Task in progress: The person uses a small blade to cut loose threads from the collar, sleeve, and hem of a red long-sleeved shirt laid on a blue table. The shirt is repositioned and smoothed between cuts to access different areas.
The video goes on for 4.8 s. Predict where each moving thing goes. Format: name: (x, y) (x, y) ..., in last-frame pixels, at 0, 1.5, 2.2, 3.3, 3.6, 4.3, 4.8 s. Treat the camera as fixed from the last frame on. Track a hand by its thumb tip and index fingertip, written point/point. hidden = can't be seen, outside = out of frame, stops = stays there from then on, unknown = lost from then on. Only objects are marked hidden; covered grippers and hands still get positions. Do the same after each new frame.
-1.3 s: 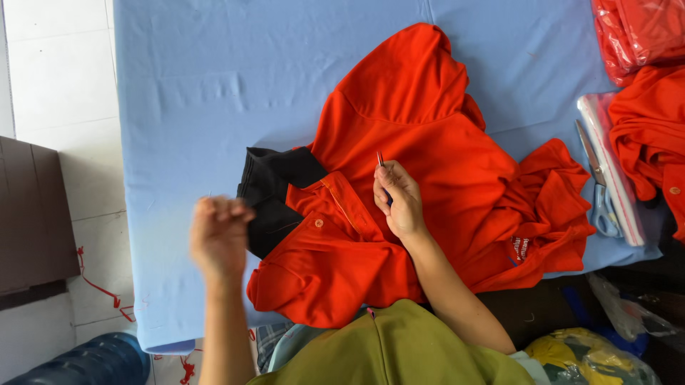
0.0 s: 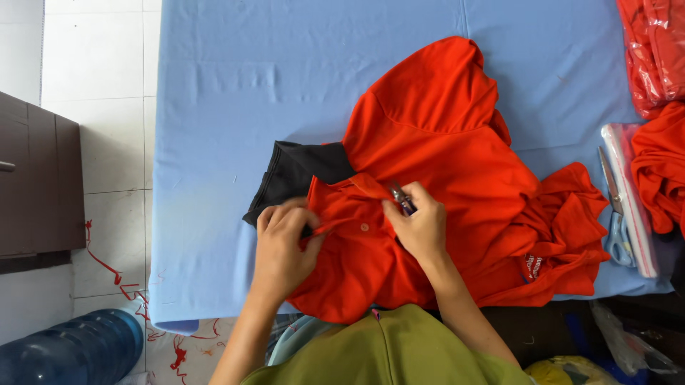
red shirt with black collar: (439, 182) (422, 190) (417, 194) stops
small black thread snips: (404, 200) (368, 229) (323, 242) (325, 240) stops
left hand: (322, 235)/(313, 231) (317, 227)/(316, 225) (300, 235)/(300, 238) (304, 238)/(302, 245) (303, 239)/(303, 245) (257, 234)/(259, 235) (264, 242)/(265, 246)
right hand: (387, 202)/(399, 199) (357, 222)/(355, 220) (323, 252)/(327, 244) (323, 247)/(328, 240) stops

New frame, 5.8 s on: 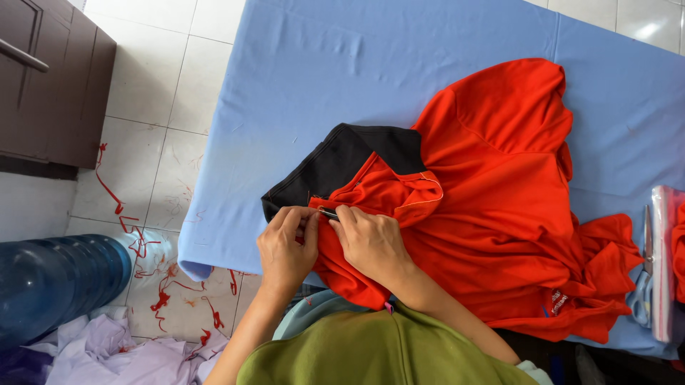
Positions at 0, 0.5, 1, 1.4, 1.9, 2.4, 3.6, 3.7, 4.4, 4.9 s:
small black thread snips: (332, 215) (335, 215) (331, 215) (346, 213) (345, 212) (344, 214) (321, 213) (321, 213) (360, 206) (356, 209)
left hand: (315, 212)/(314, 219) (310, 212)/(313, 219) (314, 211)/(315, 220) (268, 208)/(273, 213) (117, 241)/(80, 240) (314, 206)/(311, 202) (306, 203)/(304, 207) (307, 203)/(306, 208) (253, 170)/(254, 170) (310, 216)/(308, 207)
right hand: (331, 221)/(341, 220) (337, 222)/(347, 225) (335, 221)/(344, 227) (346, 219)/(351, 225) (345, 219)/(352, 219) (343, 219)/(350, 227) (320, 218)/(334, 221) (322, 220)/(335, 223) (358, 213)/(351, 224) (352, 216)/(347, 226)

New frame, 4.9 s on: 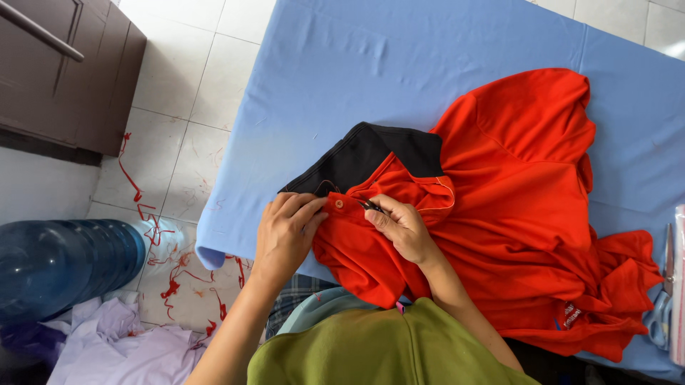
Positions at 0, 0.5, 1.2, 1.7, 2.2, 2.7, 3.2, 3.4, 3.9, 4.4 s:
red shirt with black collar: (491, 216) (492, 217) (491, 216) (495, 216) (495, 214) (492, 213) (500, 207) (500, 205) (530, 201) (508, 203)
small black thread snips: (372, 206) (357, 211) (337, 216) (371, 214) (371, 214) (401, 209) (458, 209) (429, 223) (457, 242) (483, 235)
left hand: (328, 210)/(326, 201) (322, 204)/(319, 211) (323, 203)/(320, 214) (340, 206)/(329, 184) (323, 179)/(324, 189) (300, 177)/(284, 156) (341, 190)/(342, 194) (329, 188)/(336, 189) (353, 187)/(355, 198) (319, 217)/(337, 203)
right hand: (368, 213)/(362, 223) (354, 215)/(358, 217) (334, 221)/(349, 226) (365, 215)/(364, 226) (367, 217)/(366, 228) (390, 214)/(388, 214) (440, 192)/(429, 189) (407, 222)/(408, 204) (489, 229)/(464, 221) (465, 219)/(454, 205)

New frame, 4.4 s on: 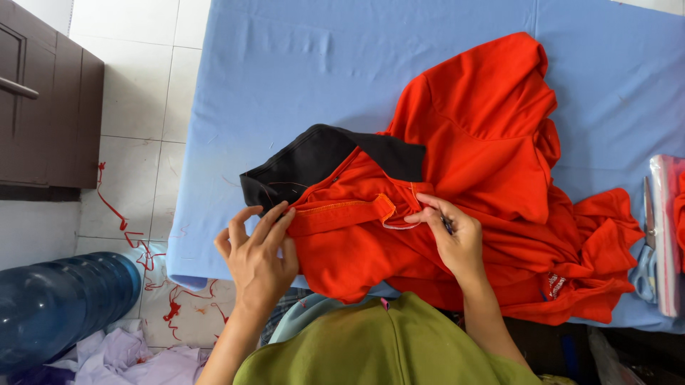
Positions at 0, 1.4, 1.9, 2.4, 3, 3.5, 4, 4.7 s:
red shirt with black collar: (466, 188) (465, 194) (465, 195) (464, 194) (459, 199) (456, 201) stops
small black thread snips: (446, 224) (376, 226) (364, 228) (356, 228) (366, 227) (337, 218) stops
left hand: (277, 231)/(293, 214) (341, 222)/(341, 225) (338, 223)/(336, 230) (340, 227)/(337, 235) (282, 221)/(290, 228) (306, 227)/(304, 229) (288, 227)/(288, 234) (289, 223)/(285, 234)
right hand: (427, 210)/(415, 197) (365, 220)/(360, 212) (360, 234)/(367, 231) (355, 235)/(363, 236) (357, 233)/(361, 231) (327, 223)/(334, 223) (329, 224)/(335, 226) (326, 224)/(332, 228)

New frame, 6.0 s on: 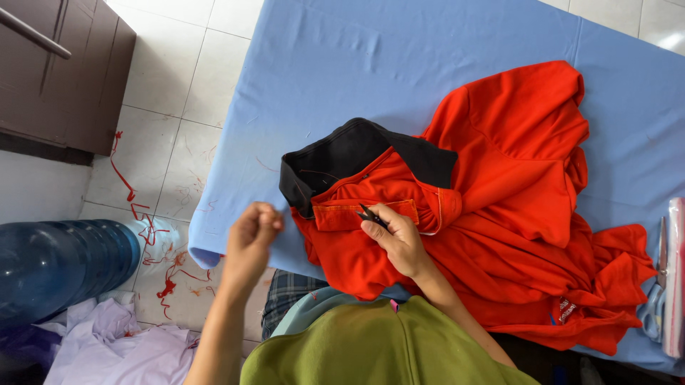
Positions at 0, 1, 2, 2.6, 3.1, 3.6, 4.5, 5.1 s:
small black thread snips: (374, 217) (358, 223) (331, 222) (334, 220) (333, 220) (331, 221) (347, 229) (308, 214)
left hand: (268, 212)/(276, 221) (312, 215)/(309, 219) (311, 219)/(311, 226) (311, 221)/(311, 228) (309, 222)/(311, 229) (309, 223)/(311, 230) (304, 184)/(305, 185) (273, 190)/(273, 185)
right hand: (365, 221)/(363, 229) (351, 228)/(357, 231) (329, 230)/(338, 226) (332, 229)/(342, 226) (332, 225)/(340, 230) (330, 226)/(339, 232) (346, 236)/(350, 237) (306, 218)/(314, 222)

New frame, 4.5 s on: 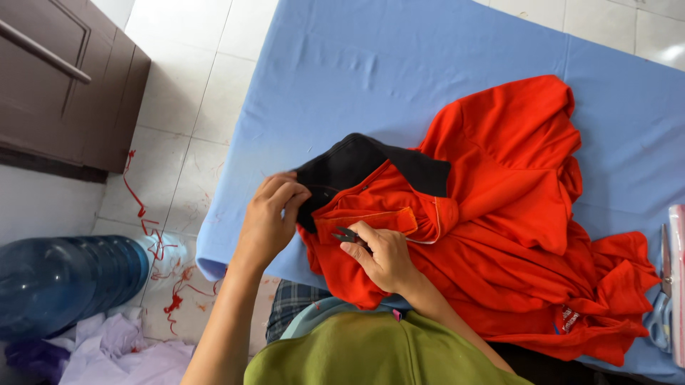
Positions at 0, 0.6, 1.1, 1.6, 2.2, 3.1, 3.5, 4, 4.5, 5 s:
red shirt with black collar: (484, 220) (471, 221) (466, 222) (465, 220) (465, 220) (465, 220) (465, 220) (465, 220) (465, 221) (476, 222)
small black thread snips: (348, 235) (310, 222) (310, 213) (309, 214) (307, 214) (306, 214) (306, 214) (304, 214) (383, 176) (385, 188)
left hand: (306, 193)/(308, 194) (278, 200)/(277, 195) (286, 204)/(273, 198) (284, 203)/(274, 200) (284, 203)/(273, 203) (284, 204)/(275, 205) (283, 203)/(274, 205) (284, 204)/(273, 206) (286, 228)/(279, 230) (178, 211)/(174, 231)
right hand: (346, 242)/(351, 244) (309, 225)/(317, 229) (302, 215)/(309, 225) (303, 214)/(310, 225) (301, 214)/(309, 225) (301, 215)/(308, 226) (301, 215)/(309, 226) (301, 216)/(308, 227) (387, 171)/(374, 185) (389, 179)/(378, 197)

